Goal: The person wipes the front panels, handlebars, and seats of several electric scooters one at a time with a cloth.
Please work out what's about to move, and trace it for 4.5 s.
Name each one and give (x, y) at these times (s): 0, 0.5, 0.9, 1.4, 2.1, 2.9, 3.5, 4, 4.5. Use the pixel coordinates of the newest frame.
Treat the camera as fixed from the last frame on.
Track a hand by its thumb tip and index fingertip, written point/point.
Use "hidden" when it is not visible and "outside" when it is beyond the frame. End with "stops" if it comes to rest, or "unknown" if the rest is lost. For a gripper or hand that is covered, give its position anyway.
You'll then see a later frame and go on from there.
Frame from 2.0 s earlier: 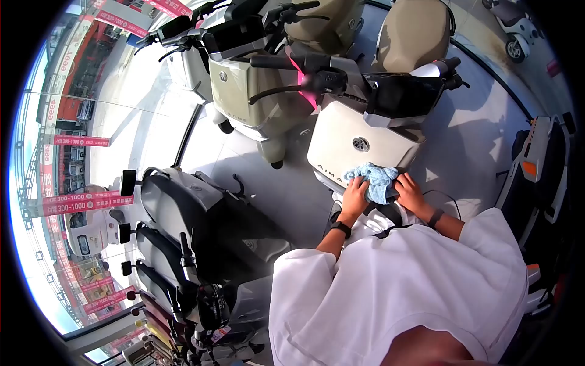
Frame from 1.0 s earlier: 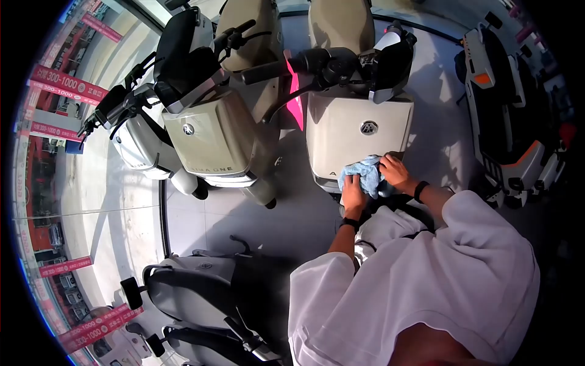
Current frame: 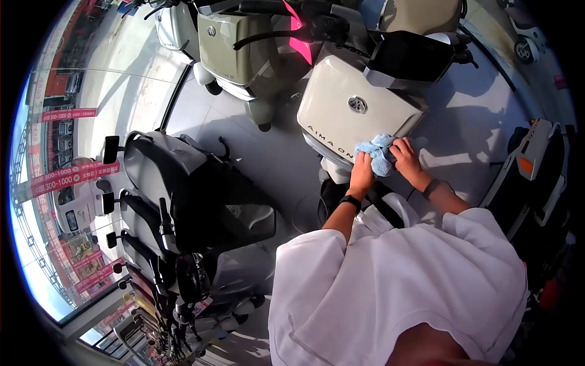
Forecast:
light blue cloth: (378, 153) (332, 208) (233, 282) (193, 289) (224, 275) (230, 274) (237, 279) (245, 279) (212, 325)
left hand: (370, 167)/(370, 157) (332, 224)/(324, 213) (243, 292)/(228, 292) (209, 290)/(192, 294) (244, 282)/(232, 280) (243, 281)/(236, 281) (243, 283)/(235, 282) (250, 286)/(244, 285) (220, 326)/(210, 328)
right hand: (397, 151)/(392, 147) (350, 199)/(337, 191) (248, 271)/(235, 269) (209, 281)/(191, 281) (229, 275)/(221, 279) (240, 274)/(235, 277) (245, 276)/(240, 276) (256, 277)/(249, 278) (215, 319)/(209, 323)

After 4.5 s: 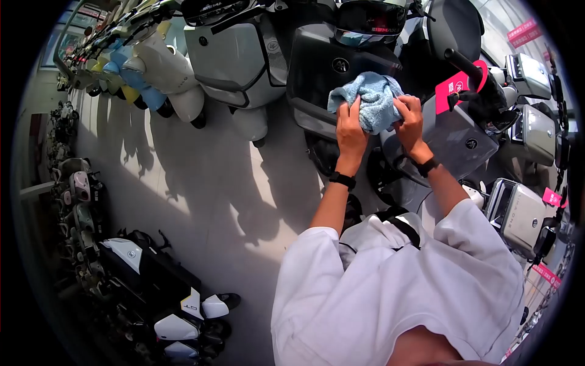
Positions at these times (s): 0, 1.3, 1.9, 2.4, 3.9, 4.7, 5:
light blue cloth: (370, 101) (427, 153) (511, 114) (519, 123) (512, 83) (486, 6) (465, 15)
left hand: (366, 118)/(359, 95) (413, 166)/(423, 147) (506, 115)/(506, 102) (515, 119)/(520, 110) (516, 96)/(515, 84) (490, 15)/(485, 5) (471, 30)/(468, 22)
right hand: (398, 113)/(393, 98) (432, 168)/(441, 159) (515, 119)/(519, 106) (519, 119)/(523, 108) (514, 84)/(511, 75) (488, 8)/(486, 1) (474, 24)/(465, 13)

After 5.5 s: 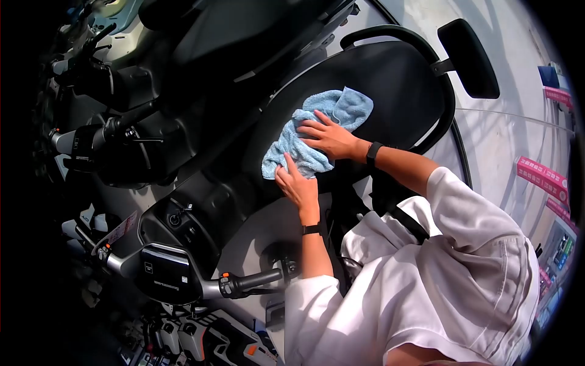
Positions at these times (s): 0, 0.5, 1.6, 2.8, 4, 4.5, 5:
light blue cloth: (311, 135) (397, 75) (332, 77) (333, 84) (419, 124) (372, 146) (282, 163)
left hand: (305, 168)/(284, 153) (398, 97)/(393, 66) (327, 95)/(315, 82) (329, 102)/(316, 90) (408, 150)/(416, 131) (353, 173)/(356, 163) (279, 182)/(264, 173)
right hand: (321, 149)/(303, 139) (410, 93)/(403, 73) (349, 82)/(334, 69) (349, 86)/(336, 76) (432, 146)/(425, 124) (374, 171)/(366, 150) (298, 170)/(279, 158)

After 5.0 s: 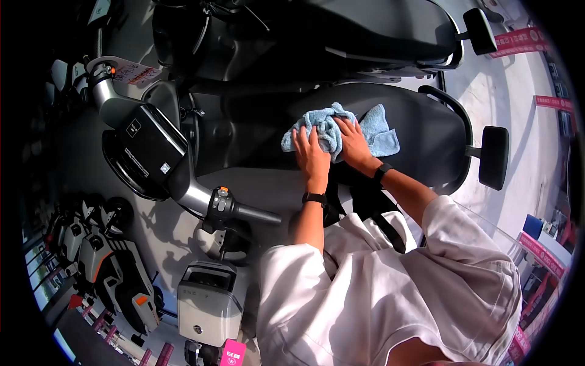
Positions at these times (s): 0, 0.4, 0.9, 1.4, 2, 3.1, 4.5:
light blue cloth: (335, 130) (364, 119) (449, 118) (455, 139) (440, 153) (390, 153) (393, 111)
left hand: (319, 143)/(315, 127) (350, 129)/(347, 111) (443, 128)/(445, 111) (447, 153)/(451, 137) (424, 163)/(431, 152) (381, 162)/(380, 149) (363, 116)/(367, 104)
right hand: (339, 146)/(334, 125) (370, 135)/(368, 115) (455, 133)/(456, 121) (457, 149)/(463, 138) (438, 164)/(446, 150) (392, 171)/(393, 157) (388, 116)/(385, 97)

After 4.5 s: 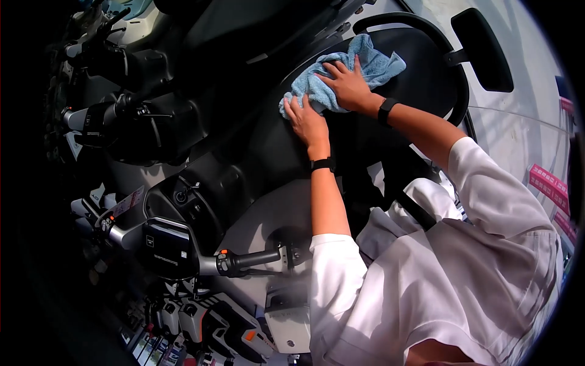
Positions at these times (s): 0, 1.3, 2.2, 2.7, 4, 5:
light blue cloth: (336, 80) (447, 97) (389, 42) (302, 120) (456, 96) (384, 47)
left hand: (310, 107)/(305, 94) (439, 125)/(437, 101) (365, 55)/(360, 39) (287, 157)/(277, 148) (450, 108)/(454, 96) (347, 52)/(344, 41)
right hand: (335, 88)/(318, 73) (452, 112)/(456, 89) (384, 47)/(376, 30) (300, 137)/(285, 123) (463, 116)/(466, 96) (374, 50)/(363, 34)

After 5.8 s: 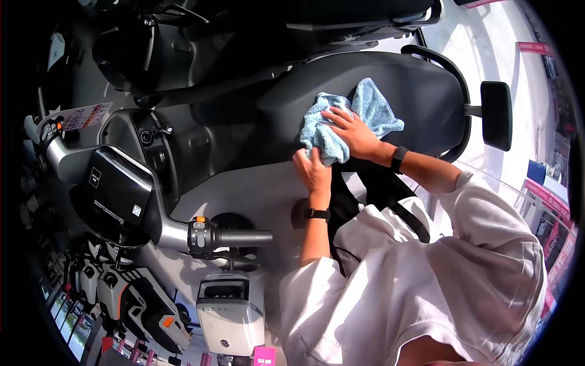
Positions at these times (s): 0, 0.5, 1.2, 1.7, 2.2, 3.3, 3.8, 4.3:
light blue cloth: (343, 121) (422, 145) (503, 137) (501, 90) (501, 127) (502, 123) (507, 116) (519, 105)
left hand: (324, 151)/(317, 147) (404, 159)/(409, 151) (498, 153)/(500, 125) (498, 92)/(492, 70) (498, 137)/(504, 112) (495, 137)/(495, 115) (505, 134)/(501, 120) (518, 117)/(516, 107)
right hand: (339, 139)/(323, 123) (420, 165)/(419, 149) (505, 147)/(510, 128) (511, 97)/(504, 81) (500, 136)/(502, 119) (506, 137)/(513, 114) (511, 125)/(514, 103) (523, 111)/(520, 93)

